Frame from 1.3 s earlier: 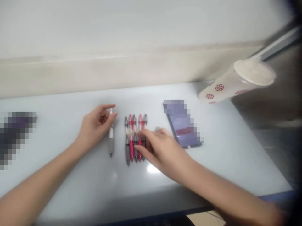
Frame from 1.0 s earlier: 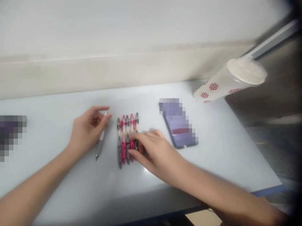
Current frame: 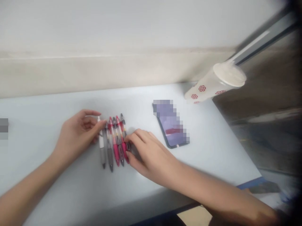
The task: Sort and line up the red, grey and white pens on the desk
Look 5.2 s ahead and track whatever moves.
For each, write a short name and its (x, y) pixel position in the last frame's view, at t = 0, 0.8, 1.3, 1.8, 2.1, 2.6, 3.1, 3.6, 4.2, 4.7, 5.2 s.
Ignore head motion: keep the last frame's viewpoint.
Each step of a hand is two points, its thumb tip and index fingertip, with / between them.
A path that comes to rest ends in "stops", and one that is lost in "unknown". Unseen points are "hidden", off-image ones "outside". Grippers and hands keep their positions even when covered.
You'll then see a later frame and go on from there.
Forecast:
white pen with grey grip: (101, 143) (103, 140) (104, 142) (104, 141) (102, 142) (100, 136) (98, 131) (97, 129) (92, 122) stops
grey gel pen: (109, 146) (105, 145) (106, 144) (105, 144) (105, 144) (104, 136) (101, 133) (101, 129) (99, 126) stops
red gel pen: (115, 141) (110, 141) (110, 141) (110, 140) (110, 141) (108, 135) (106, 131) (105, 128) stops
grey gel pen: (119, 141) (114, 141) (114, 141) (114, 141) (114, 141) (112, 135) (110, 131) (110, 128) (108, 127) stops
red gel pen: (123, 139) (118, 140) (118, 141) (118, 140) (119, 137) (116, 133) (113, 131) (114, 126) stops
grey gel pen: (126, 134) (120, 135) (121, 135) (119, 136) (121, 137) (117, 134) (114, 132) (115, 126) (132, 123) (111, 126) (113, 143)
left hand: (107, 121)/(100, 117) (108, 119)/(103, 117) (109, 119)/(104, 119) (107, 119)/(105, 114) (118, 163)/(123, 132) (119, 159)/(123, 128) (116, 154)/(121, 129) (114, 149)/(119, 129) (113, 149)/(120, 131) (102, 132)/(102, 113) (102, 142)/(106, 142)
right hand: (130, 150)/(127, 147) (126, 155)/(118, 139) (121, 168)/(115, 140) (121, 162)/(114, 138) (122, 158)/(115, 138) (121, 155)/(115, 138) (117, 151)/(112, 139) (123, 148)/(116, 145) (137, 134)/(136, 136) (130, 136)/(121, 130) (127, 145)/(132, 153)

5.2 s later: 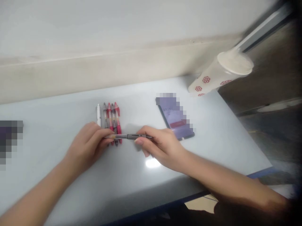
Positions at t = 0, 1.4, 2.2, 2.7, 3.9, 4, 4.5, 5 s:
grey gel pen: (121, 136) (118, 133) (120, 126) (120, 127) (122, 140) (122, 141) (123, 143) (121, 138)
left hand: (110, 137)/(113, 138) (109, 137)/(110, 140) (104, 133)/(110, 131) (106, 135)/(111, 133) (114, 143)/(121, 140) (114, 144)/(121, 140) (113, 146)/(121, 144) (124, 136)/(118, 132)
right hand: (134, 138)/(139, 147) (134, 130)/(139, 131) (152, 116)/(153, 112) (151, 115)/(152, 111) (130, 145)/(133, 139) (130, 145)/(135, 142) (130, 140)/(141, 155) (128, 148)/(125, 137)

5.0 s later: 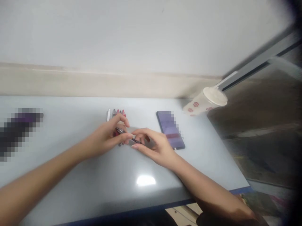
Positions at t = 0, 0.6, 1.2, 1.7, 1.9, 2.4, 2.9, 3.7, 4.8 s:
red gel pen: (124, 115) (124, 115) (124, 115) (124, 115) (124, 115) (124, 115) (124, 115) (124, 115) (125, 127)
grey gel pen: (129, 137) (139, 127) (133, 128) (138, 125) (140, 126) (140, 128) (142, 127) (148, 133) (142, 130)
left hand: (132, 135)/(127, 132) (116, 119)/(118, 119) (119, 122)/(119, 124) (121, 125)/(122, 124) (120, 123)/(120, 124) (122, 127)/(122, 131) (121, 129)/(119, 137) (129, 129)/(121, 132) (127, 119)/(120, 124)
right hand: (133, 145)/(131, 137) (136, 125)/(138, 114) (130, 120)/(131, 107) (135, 117)/(139, 105) (136, 117)/(140, 108) (136, 116)/(138, 110) (135, 119)/(139, 111) (140, 122)/(142, 116) (135, 120)/(137, 113)

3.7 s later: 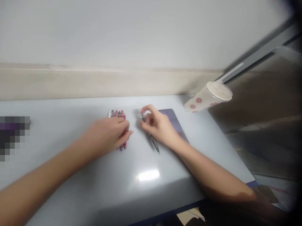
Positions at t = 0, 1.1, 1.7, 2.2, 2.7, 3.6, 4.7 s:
red gel pen: (124, 129) (125, 129) (125, 128) (125, 127) (123, 117) (124, 146) (120, 145)
grey gel pen: (151, 134) (144, 131) (148, 129) (146, 128) (145, 128) (141, 125) (141, 125)
left hand: (130, 131)/(121, 135) (126, 120)/(119, 125) (126, 120)/(118, 125) (127, 120)/(120, 124) (121, 109)/(115, 118) (113, 152)/(117, 148) (111, 149)/(119, 145)
right hand: (142, 123)/(143, 117) (135, 121)/(137, 113) (138, 115)/(139, 112) (137, 115)/(138, 109) (136, 117)/(140, 112) (129, 139)/(148, 153) (129, 147)/(129, 141)

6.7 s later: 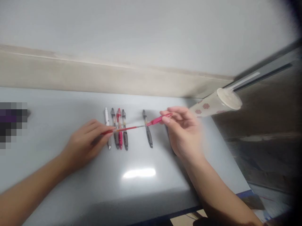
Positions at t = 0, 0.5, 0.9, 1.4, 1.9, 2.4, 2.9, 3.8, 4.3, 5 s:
red gel pen: (129, 128) (129, 128) (129, 129) (126, 144) (125, 142) (124, 147) (127, 152) (134, 164) (139, 144) (149, 121)
left hand: (108, 134)/(116, 132) (109, 134)/(116, 132) (108, 137)/(115, 133) (114, 146)/(122, 143) (114, 142)/(120, 140) (116, 150)/(125, 145) (116, 155)/(126, 151) (122, 150)/(128, 138) (123, 125)/(115, 130) (127, 127)/(127, 118)
right hand: (162, 117)/(165, 110) (159, 119)/(164, 115) (153, 124)/(158, 123) (141, 136)/(139, 135) (135, 145)/(136, 145) (138, 142)/(144, 155) (137, 148)/(142, 154) (128, 164)/(122, 147) (134, 136)/(131, 120) (141, 114)/(147, 99)

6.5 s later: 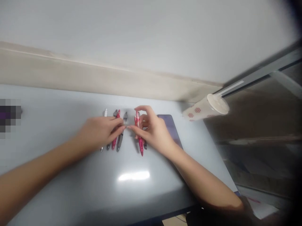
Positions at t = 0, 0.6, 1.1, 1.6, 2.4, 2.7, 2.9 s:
grey gel pen: (112, 129) (117, 118) stops
red gel pen: (116, 129) (120, 124) stops
grey gel pen: (122, 131) (118, 130) (117, 130) (114, 121) (126, 139) (126, 136) (127, 135)
left hand: (123, 128)/(116, 131) (120, 128)/(114, 130) (119, 127)/(115, 129) (124, 122)/(118, 125) (124, 138)/(114, 144) (122, 136)/(113, 142) (122, 136)/(113, 141)
right hand: (129, 126)/(134, 113) (131, 121)/(134, 112) (135, 123)/(136, 121) (126, 143)/(126, 143) (138, 138)/(146, 153) (138, 138)/(140, 139) (138, 139)/(140, 135)

